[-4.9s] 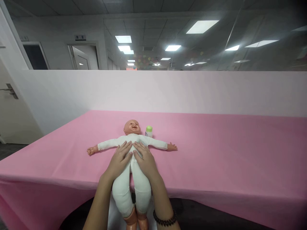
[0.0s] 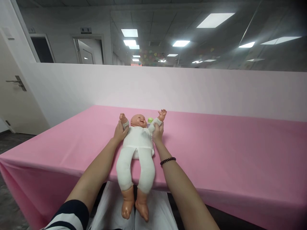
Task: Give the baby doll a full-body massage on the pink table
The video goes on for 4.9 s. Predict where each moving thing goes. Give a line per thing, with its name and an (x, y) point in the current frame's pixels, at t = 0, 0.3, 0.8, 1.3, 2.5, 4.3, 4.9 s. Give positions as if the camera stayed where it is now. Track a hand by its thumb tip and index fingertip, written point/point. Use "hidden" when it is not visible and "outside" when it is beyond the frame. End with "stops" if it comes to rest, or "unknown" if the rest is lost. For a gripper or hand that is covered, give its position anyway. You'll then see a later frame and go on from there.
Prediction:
left hand: (128, 126)/(125, 119) (129, 128)/(129, 120) (124, 121)/(123, 116) (130, 131)/(135, 125) (124, 122)/(120, 118) (112, 122)/(110, 122) (134, 135)/(134, 134)
right hand: (155, 124)/(156, 121) (151, 124)/(153, 121) (150, 122)/(152, 117) (142, 134)/(141, 130) unknown

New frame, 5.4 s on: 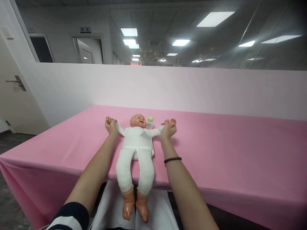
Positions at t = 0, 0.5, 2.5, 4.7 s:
left hand: (116, 121)/(112, 121) (111, 124)/(108, 125) (101, 122)/(103, 126) (125, 119)/(125, 118)
right hand: (165, 121)/(167, 121) (169, 129)/(171, 129) (177, 126)/(175, 129) (169, 117)/(169, 118)

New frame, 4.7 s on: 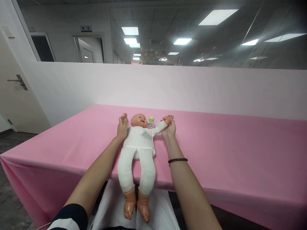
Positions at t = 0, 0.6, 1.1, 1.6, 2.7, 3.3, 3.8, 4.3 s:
left hand: (126, 118)/(126, 118) (140, 132)/(142, 127) (109, 118)/(113, 118) (110, 119)/(114, 119) (133, 120)/(134, 118) (109, 125)/(109, 125) (115, 123)/(113, 125) (123, 121)/(117, 117)
right hand: (170, 117)/(170, 117) (142, 142)/(137, 136) unknown

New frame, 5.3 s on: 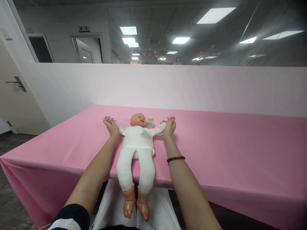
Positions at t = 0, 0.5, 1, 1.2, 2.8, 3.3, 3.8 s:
left hand: (111, 119)/(107, 117) (106, 122)/(107, 124) (108, 125)/(108, 126) stops
right hand: (169, 119)/(169, 119) (171, 125)/(173, 126) (170, 128)/(172, 128) (170, 129)/(172, 129) (171, 123)/(169, 124) (171, 124)/(169, 125) (171, 127)/(169, 127)

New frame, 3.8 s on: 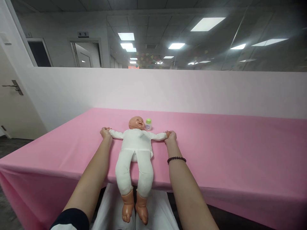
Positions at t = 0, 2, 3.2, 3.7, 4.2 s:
left hand: (108, 128)/(107, 129) (124, 127)/(120, 122) (120, 129)/(121, 128) (121, 136)/(123, 132) (122, 138)/(120, 137)
right hand: (168, 129)/(167, 129) (148, 127)/(151, 125) (155, 127)/(152, 126) (156, 141)/(149, 134) (159, 145)/(156, 143)

